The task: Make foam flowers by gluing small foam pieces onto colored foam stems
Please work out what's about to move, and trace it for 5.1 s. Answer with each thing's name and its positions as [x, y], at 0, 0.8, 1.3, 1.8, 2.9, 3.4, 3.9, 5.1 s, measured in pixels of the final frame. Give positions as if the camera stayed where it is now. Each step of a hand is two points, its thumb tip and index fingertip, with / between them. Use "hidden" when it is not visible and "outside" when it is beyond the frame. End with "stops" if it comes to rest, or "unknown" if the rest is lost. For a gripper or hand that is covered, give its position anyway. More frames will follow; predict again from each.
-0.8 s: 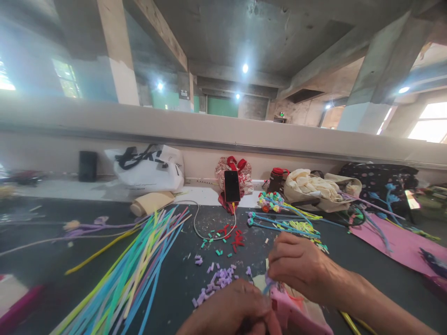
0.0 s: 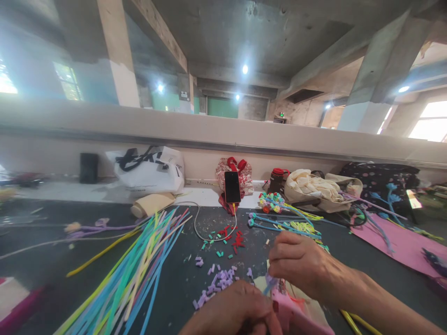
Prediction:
purple flower on blue stem: [271, 282] [268, 274] [257, 258] [252, 254] [243, 241] stops
right hand: [279, 270]/[272, 283] [284, 268]/[265, 265] [262, 275]/[255, 258] [260, 263]/[258, 264] [251, 240]/[245, 246] [249, 241]/[250, 251] [248, 238]/[250, 251] [246, 237]/[249, 251]

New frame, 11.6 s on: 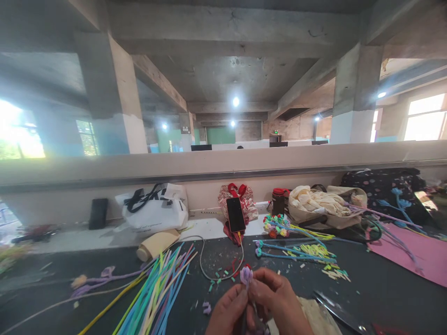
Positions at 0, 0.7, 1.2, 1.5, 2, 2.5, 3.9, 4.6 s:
purple flower on blue stem: [247, 278] [250, 281] [251, 282] [244, 278] [239, 265] [244, 271] [211, 274] [226, 278]
left hand: [249, 288]/[254, 309] [251, 290]/[254, 305] [252, 291]/[254, 306] [246, 290]/[246, 299] [239, 277]/[239, 279] [244, 296]/[246, 293] [212, 286]/[210, 296] [228, 293]/[228, 301]
right hand: [250, 278]/[248, 293] [257, 275]/[258, 284] [258, 273]/[261, 286] [258, 277]/[258, 291] [231, 297]/[235, 299] [246, 314]/[245, 322] outside [245, 313]/[242, 319]

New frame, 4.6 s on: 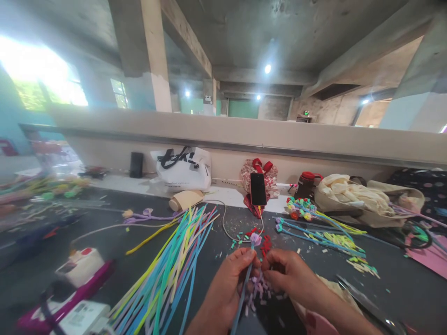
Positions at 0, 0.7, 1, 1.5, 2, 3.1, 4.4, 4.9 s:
left hand: [257, 254]/[256, 261] [260, 254]/[258, 258] [253, 250]/[250, 252] [261, 253]/[260, 259] [257, 251]/[255, 260] [260, 258]/[257, 265] [259, 254]/[257, 259] [257, 252]/[257, 258]
right hand: [269, 275]/[267, 278] [267, 262]/[265, 267] [269, 266]/[264, 271] [260, 261]/[259, 265] [266, 265]/[266, 269] [262, 267]/[264, 271] [264, 262]/[264, 264] [265, 258]/[265, 263]

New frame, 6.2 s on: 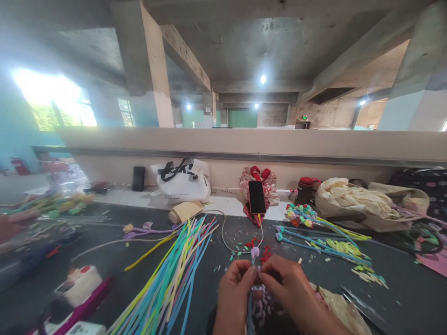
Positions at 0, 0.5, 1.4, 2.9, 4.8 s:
purple flower on blue stem: [255, 255] [253, 254] [257, 260] [255, 258] [303, 293]
pink hot glue gun: hidden hidden [323, 301] hidden outside
left hand: [257, 268]/[253, 270] [257, 266]/[254, 273] [260, 270]/[259, 280] [258, 269]/[257, 279] [310, 301]/[305, 314]
right hand: [262, 275]/[262, 282] [263, 276]/[262, 277] [261, 285]/[256, 290] [264, 282]/[264, 289] outside

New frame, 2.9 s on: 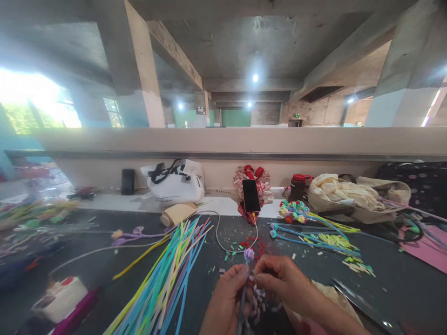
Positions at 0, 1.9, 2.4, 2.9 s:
purple flower on blue stem: [249, 257] [296, 288] [279, 268] [276, 263]
pink hot glue gun: hidden outside [340, 321] [327, 306]
left hand: [251, 268]/[251, 278] [303, 295]/[298, 309] [282, 276]/[279, 289] [275, 274]/[276, 282]
right hand: [258, 280]/[257, 288] outside unknown

